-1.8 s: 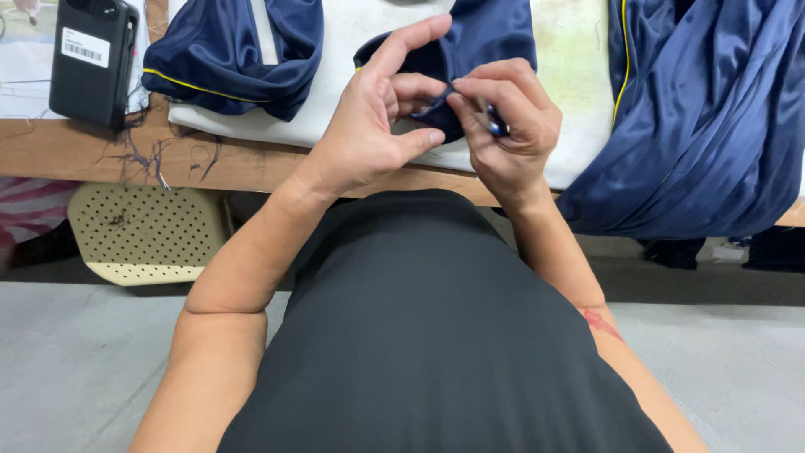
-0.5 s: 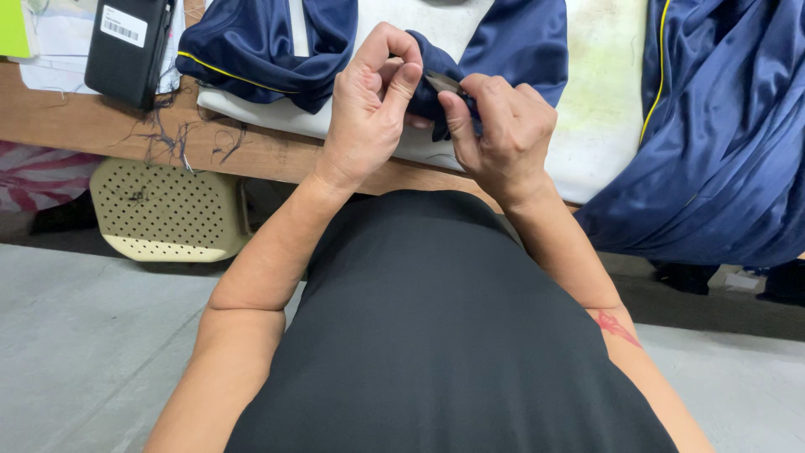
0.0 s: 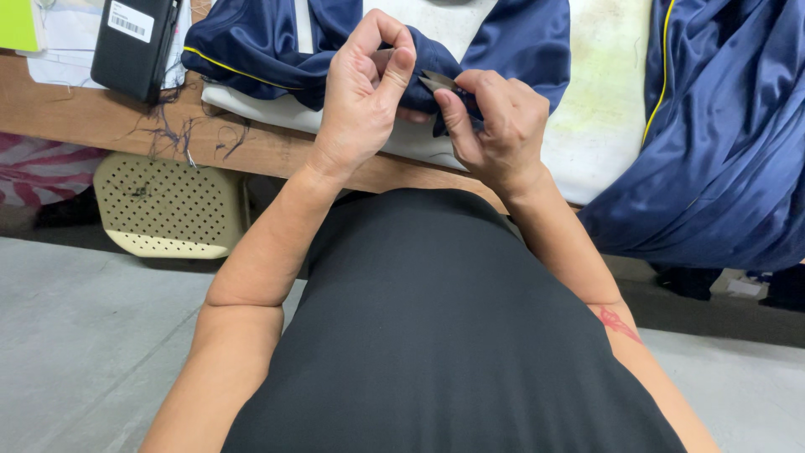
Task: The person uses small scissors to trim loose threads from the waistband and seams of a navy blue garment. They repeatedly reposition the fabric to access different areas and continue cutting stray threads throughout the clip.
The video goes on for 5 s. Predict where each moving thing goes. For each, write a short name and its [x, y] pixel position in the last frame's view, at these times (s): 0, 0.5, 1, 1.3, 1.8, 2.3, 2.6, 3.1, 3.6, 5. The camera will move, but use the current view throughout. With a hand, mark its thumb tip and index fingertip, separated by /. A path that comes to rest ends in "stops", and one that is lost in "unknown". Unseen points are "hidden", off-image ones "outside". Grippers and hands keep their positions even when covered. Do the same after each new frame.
blue-handled thread snips: [450, 88] [475, 91] [464, 94] [480, 95] [472, 105] [470, 105] [485, 102] [482, 104] [513, 67] [531, 100]
navy pants with yellow piping: [509, 50] [509, 45] [510, 53] [511, 53] [507, 61] [505, 58] [505, 56] [507, 56] [488, 55] [517, 59]
left hand: [411, 48]/[405, 61] [420, 51]/[407, 38] [424, 65]/[401, 24] [428, 67]/[413, 37] [427, 71]/[413, 42] [428, 72]/[413, 41] [431, 71]/[418, 37] [438, 67]/[422, 31] [387, 30]/[380, 9] [479, 107]/[485, 111]
right hand: [443, 89]/[462, 91] [457, 89]/[481, 83] [452, 96]/[475, 96] [467, 94]/[482, 94] [457, 102]/[477, 104] [452, 104]/[473, 103] [463, 96]/[479, 96] [480, 91]/[490, 95] [483, 74]/[484, 66] [509, 105]/[501, 112]

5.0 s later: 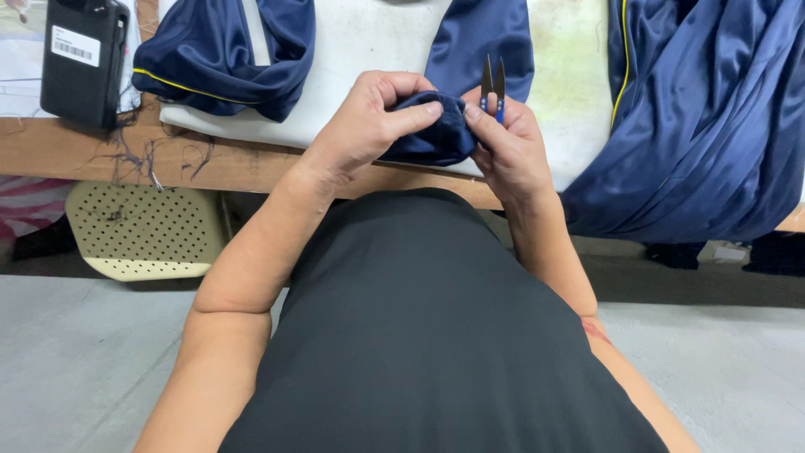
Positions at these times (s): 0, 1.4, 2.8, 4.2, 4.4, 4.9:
blue-handled thread snips: [492, 96] [471, 113] [519, 116] [495, 153] [511, 106] [524, 81]
navy pants with yellow piping: [472, 57] [474, 64] [483, 70] [468, 74] [467, 69] [464, 62]
left hand: [438, 108]/[444, 112] [433, 87]/[426, 91] [446, 91]/[444, 94] [443, 130]/[449, 125] [445, 132]/[449, 113] [453, 126]/[453, 111]
right hand: [470, 103]/[463, 110] [463, 112]/[474, 120] [491, 111]/[504, 117] [457, 143]/[472, 128] [458, 115]/[470, 117] [504, 82]/[492, 88]

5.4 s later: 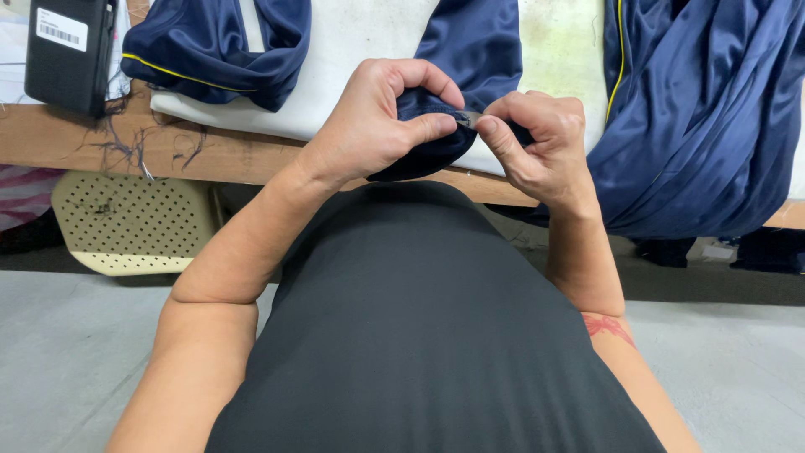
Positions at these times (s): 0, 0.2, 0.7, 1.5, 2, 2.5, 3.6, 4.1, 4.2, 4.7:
blue-handled thread snips: [481, 122] [480, 121] [475, 120] [503, 74] [508, 36] hidden [503, 112] [523, 82] [496, 103] [473, 120]
navy pants with yellow piping: [472, 60] [469, 60] [468, 61] [459, 54] [450, 51] [471, 49] [463, 47] [454, 53] [458, 53] [463, 57]
left hand: [453, 123]/[456, 108] [450, 122]/[455, 106] [449, 124]/[462, 103] [450, 108]/[454, 88] [427, 106]/[450, 92] [433, 116]/[453, 79] [422, 123]/[428, 64] [437, 137]/[444, 101] [428, 136]/[438, 98] [429, 132]/[434, 97]
right hand: [473, 118]/[483, 125] [468, 116]/[481, 125] [466, 122]/[486, 123] [458, 79]/[473, 88] [493, 40]/[483, 58] [472, 88]/[464, 121] [438, 117]/[455, 112] [484, 88]/[480, 73] [485, 102]/[480, 91] [464, 117]/[469, 119]

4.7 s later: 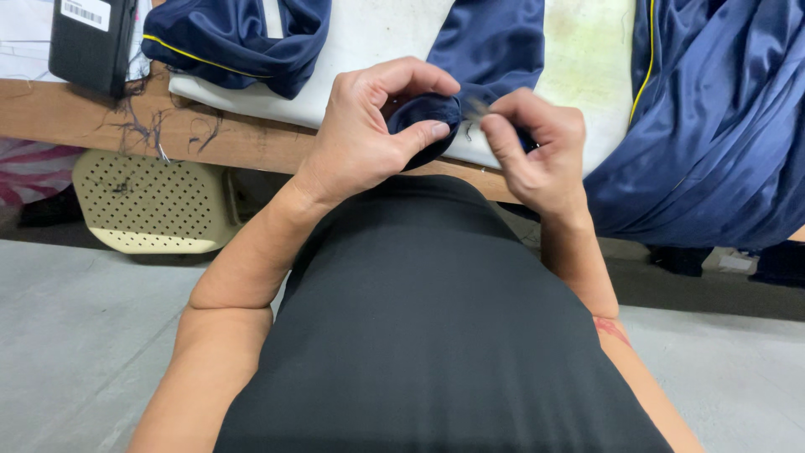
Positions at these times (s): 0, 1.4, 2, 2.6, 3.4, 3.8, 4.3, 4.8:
blue-handled thread snips: [491, 118] [472, 96] [474, 71] [470, 92] [451, 92] [457, 94] [478, 83] [529, 50]
navy pants with yellow piping: [484, 53] [484, 40] [478, 30] [488, 21] [485, 39] [486, 38] [487, 30] [456, 46]
left hand: [444, 129]/[451, 93] [438, 66]/[423, 71] [428, 63]/[412, 67] [427, 99]/[428, 74] [431, 94]/[437, 82] [436, 97]/[442, 84] [423, 57]/[434, 60] [370, 99]/[363, 87]
right hand: [481, 115]/[486, 117] [452, 97]/[488, 101] [488, 63]/[481, 74] [433, 82]/[457, 88] [450, 88]/[459, 103] [456, 90]/[462, 109] [459, 84]/[454, 79] [504, 70]/[505, 73]

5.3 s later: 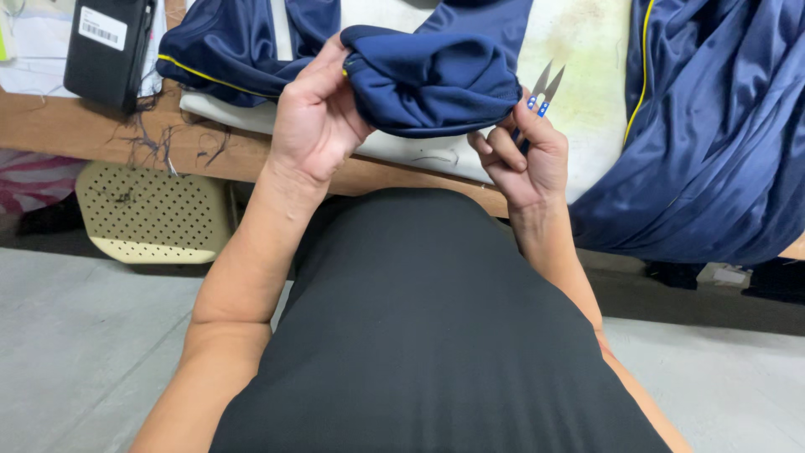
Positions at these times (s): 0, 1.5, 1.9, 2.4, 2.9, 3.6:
blue-handled thread snips: [540, 97] [502, 134] [535, 125] [534, 104] [547, 109] [532, 122]
navy pants with yellow piping: [453, 65] [502, 69] [495, 66] [499, 69] [495, 78] [499, 83]
left hand: [339, 63]/[353, 38] [466, 109]/[458, 110] [474, 131]/[471, 132] [473, 122]/[485, 93] [459, 120]/[467, 107] [469, 113]/[469, 112]
right hand: [524, 105]/[515, 92] [484, 128]/[510, 125] [502, 116]/[513, 119] [502, 119]/[494, 107] [512, 124]/[503, 109] [507, 139]/[491, 128]

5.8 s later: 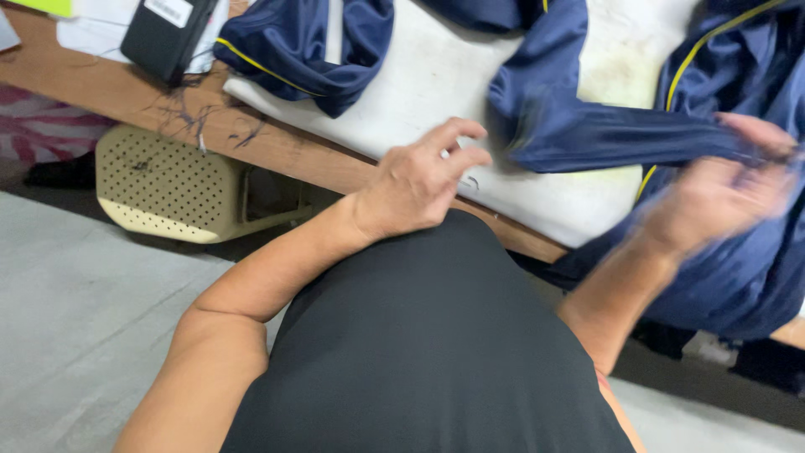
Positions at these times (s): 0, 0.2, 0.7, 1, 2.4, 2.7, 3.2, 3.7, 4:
blue-handled thread snips: [780, 159] [656, 140] [457, 110] [544, 156] [520, 153] [496, 169] [530, 147] [598, 117] [536, 128]
navy pants with yellow piping: [535, 82] [511, 63] [450, 12] [456, 77] [446, 171] [448, 174] [454, 172] [450, 170] [454, 161]
left hand: [438, 163]/[471, 147] [279, 64]/[272, 9] [433, 169]/[448, 147] [440, 123]/[442, 115] [452, 156]/[467, 131] [463, 158]/[478, 128] [462, 159]/[478, 128] [453, 146]/[467, 124] [447, 141]/[460, 122]

